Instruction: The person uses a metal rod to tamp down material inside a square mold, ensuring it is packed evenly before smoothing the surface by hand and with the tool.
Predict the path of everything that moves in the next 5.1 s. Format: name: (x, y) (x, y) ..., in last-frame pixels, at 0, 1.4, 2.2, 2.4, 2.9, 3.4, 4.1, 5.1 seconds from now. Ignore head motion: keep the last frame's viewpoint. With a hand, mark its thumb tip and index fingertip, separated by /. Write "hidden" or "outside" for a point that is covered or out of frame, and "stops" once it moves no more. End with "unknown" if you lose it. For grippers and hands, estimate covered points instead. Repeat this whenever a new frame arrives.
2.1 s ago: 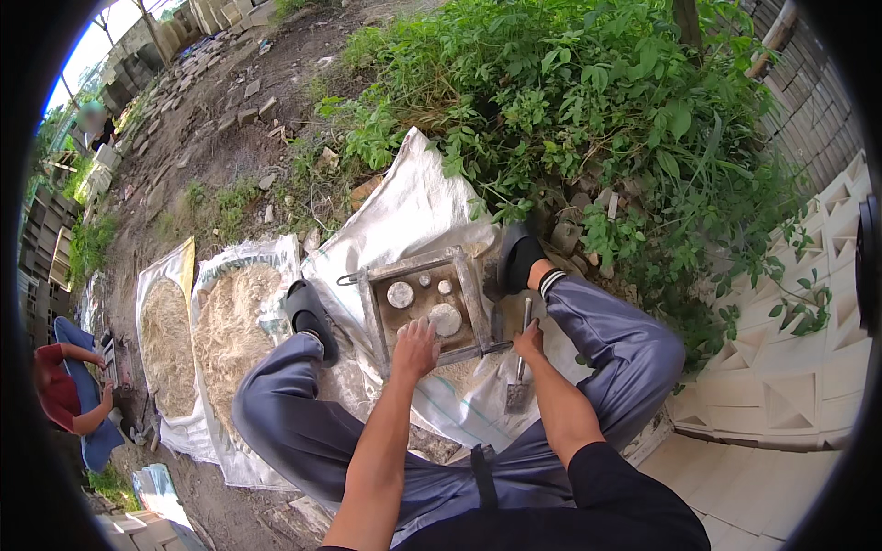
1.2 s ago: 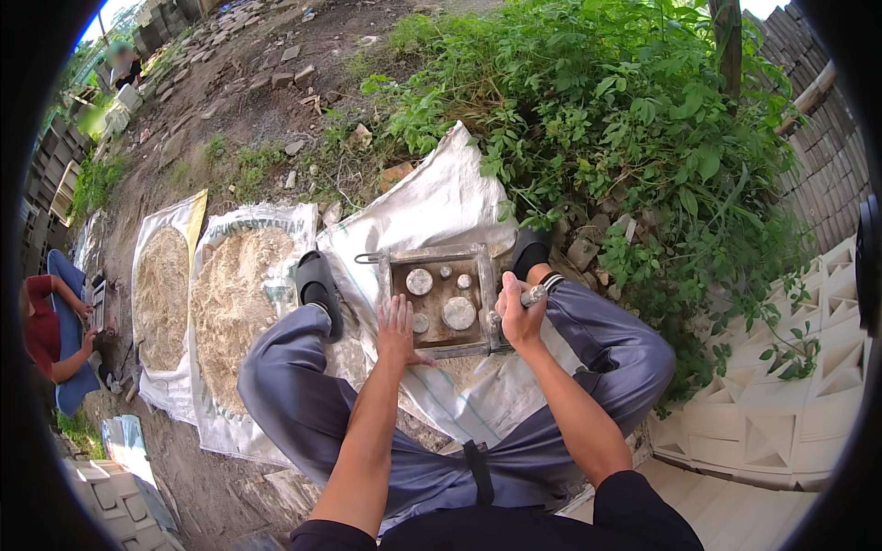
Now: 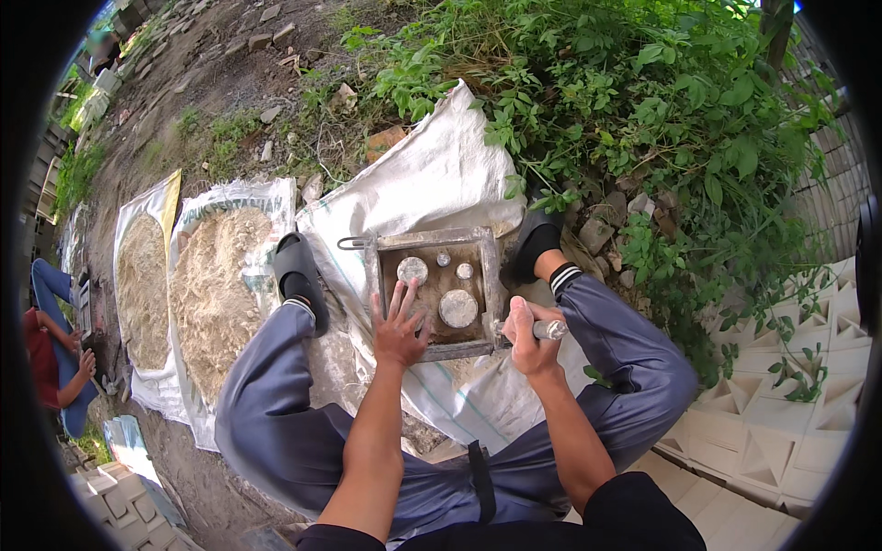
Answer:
metal tamping rod with block head: (528, 329) (527, 323) (521, 332) (536, 313) (521, 269) (493, 233) (513, 314) (503, 303)
right hand: (511, 300)/(513, 330) (518, 294)/(515, 326) (512, 304)/(511, 332) (529, 279)/(519, 312) (501, 243)/(504, 272) (472, 209)/(477, 233) (498, 287)/(501, 312) (536, 270)/(510, 298)

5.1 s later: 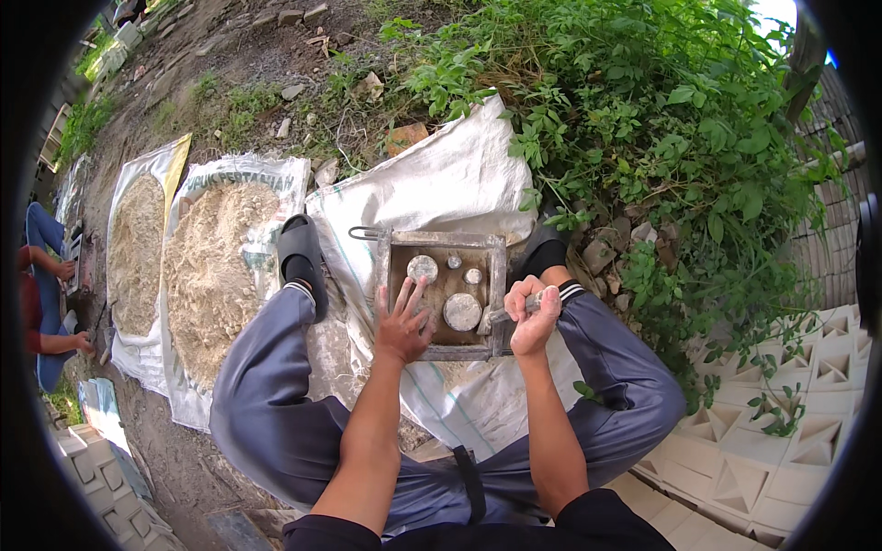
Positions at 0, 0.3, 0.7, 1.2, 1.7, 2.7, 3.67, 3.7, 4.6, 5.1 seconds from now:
metal tamping rod with block head: (514, 311) (539, 333) (529, 346) (534, 351) (509, 352) (517, 324) (530, 347) (533, 347) (542, 350) (535, 346)
left hand: (430, 324)/(428, 314) (432, 323)/(429, 313) (431, 321)/(429, 311) (428, 320)/(430, 311) (425, 321)/(425, 312) (431, 342)/(425, 303) (417, 350)/(402, 287) (420, 356)/(403, 288) (420, 368)/(398, 299) (419, 369)/(395, 302)
right hand: (550, 283)/(521, 307) (580, 324)/(543, 343) (561, 348)/(532, 355) (571, 350)/(536, 363) (520, 338)/(500, 355) (534, 304)/(508, 326) (552, 318)/(535, 346) (559, 320)/(539, 347) (571, 334)/(546, 358) (565, 324)/(542, 353)

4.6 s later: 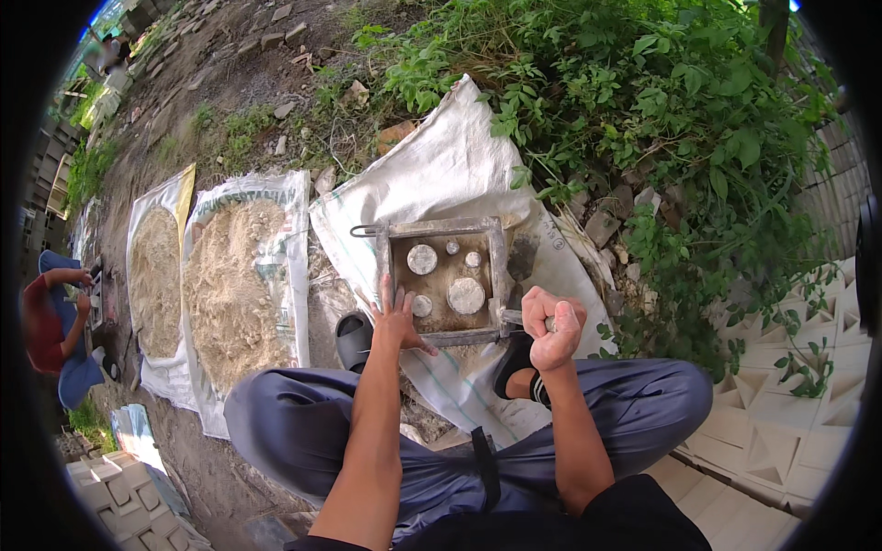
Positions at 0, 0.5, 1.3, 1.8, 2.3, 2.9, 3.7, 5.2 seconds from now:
right hand: (560, 301)/(543, 330) (556, 292)/(540, 326) (543, 303)/(534, 331) (542, 299)/(532, 327) (556, 307)/(539, 332) (539, 305)/(530, 331) (523, 315)/(521, 334) (559, 301)/(539, 330)

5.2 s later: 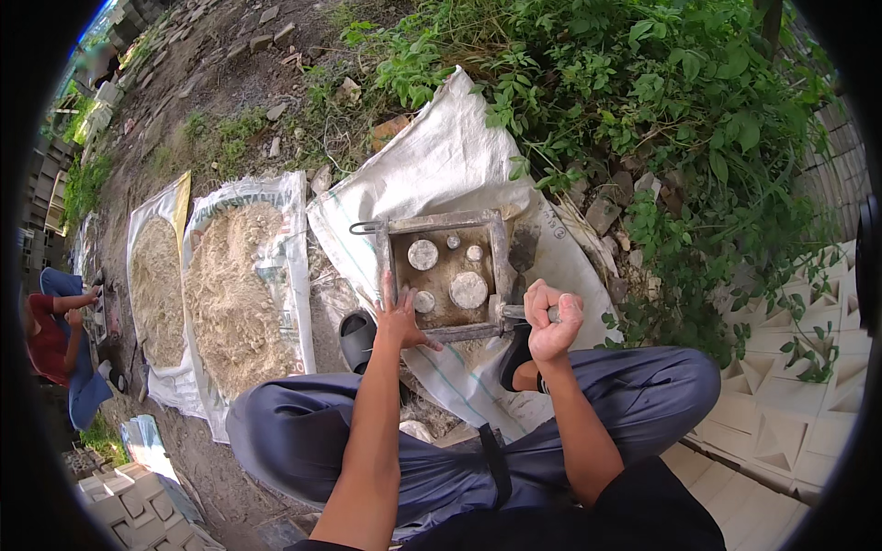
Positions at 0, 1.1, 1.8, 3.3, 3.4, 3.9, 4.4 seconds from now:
metal tamping rod with block head: (535, 313) (511, 310) (521, 313) (482, 300) (482, 299) (530, 305) (481, 309)
right hand: (558, 294)/(539, 323) (524, 291)/(517, 320) (530, 306)/(529, 327) (478, 280)/(467, 281) (475, 281)/(466, 281) (523, 279)/(520, 274) (468, 306)/(467, 288)

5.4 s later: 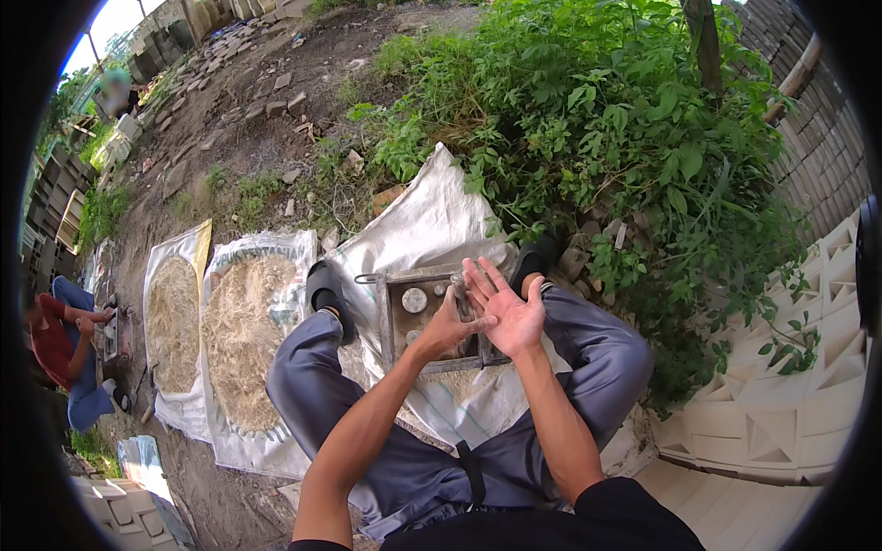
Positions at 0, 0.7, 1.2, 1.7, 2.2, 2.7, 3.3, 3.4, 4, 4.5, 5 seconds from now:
metal tamping rod with block head: (462, 306) (459, 306) (463, 304) (464, 309) (464, 311) (465, 309) (458, 306) (459, 305) (458, 307) (460, 307) (494, 299)
left hand: (494, 321)/(459, 281) (489, 298)/(461, 273) (478, 293)/(463, 265) (473, 289)/(473, 277) (466, 280)/(471, 271) (467, 282)/(469, 273) (468, 286)/(461, 276) (469, 286)/(463, 274) (470, 287)/(464, 274) (462, 283)/(451, 270) (435, 313)/(433, 285)
right hand: (545, 271)/(480, 259) (537, 274)/(467, 268) (532, 275)/(473, 264) (509, 264)/(461, 260) (500, 251)/(450, 259) (502, 255)/(448, 261) (471, 309)/(460, 265) (469, 312)/(460, 265) (462, 311)/(463, 265) (442, 306)/(443, 299) (473, 279)/(482, 301)

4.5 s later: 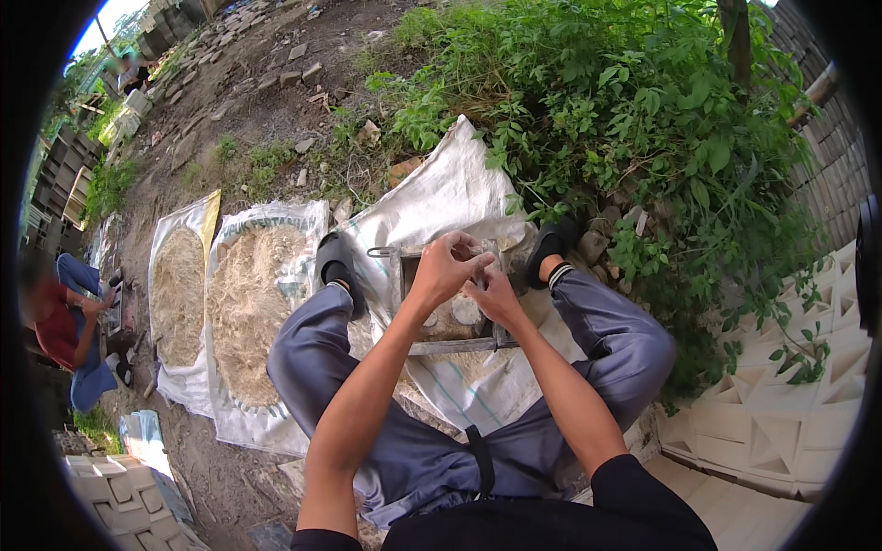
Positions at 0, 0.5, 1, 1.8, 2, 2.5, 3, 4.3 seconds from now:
metal tamping rod with block head: (480, 287) (516, 279) (499, 286) (501, 252) (510, 273) (518, 306) (511, 316) (490, 314)
left hand: (485, 261)/(474, 247) (452, 290)/(452, 262) (428, 309)/(408, 284) (429, 306)/(407, 286) (432, 302)/(409, 281) unknown
right hand: (461, 284)/(462, 276) (495, 258)/(504, 282) (496, 272)/(496, 281) (491, 247)/(498, 248) (495, 269)/(500, 270) (500, 304)/(504, 304) (495, 316)/(500, 317) (485, 307)/(490, 308)

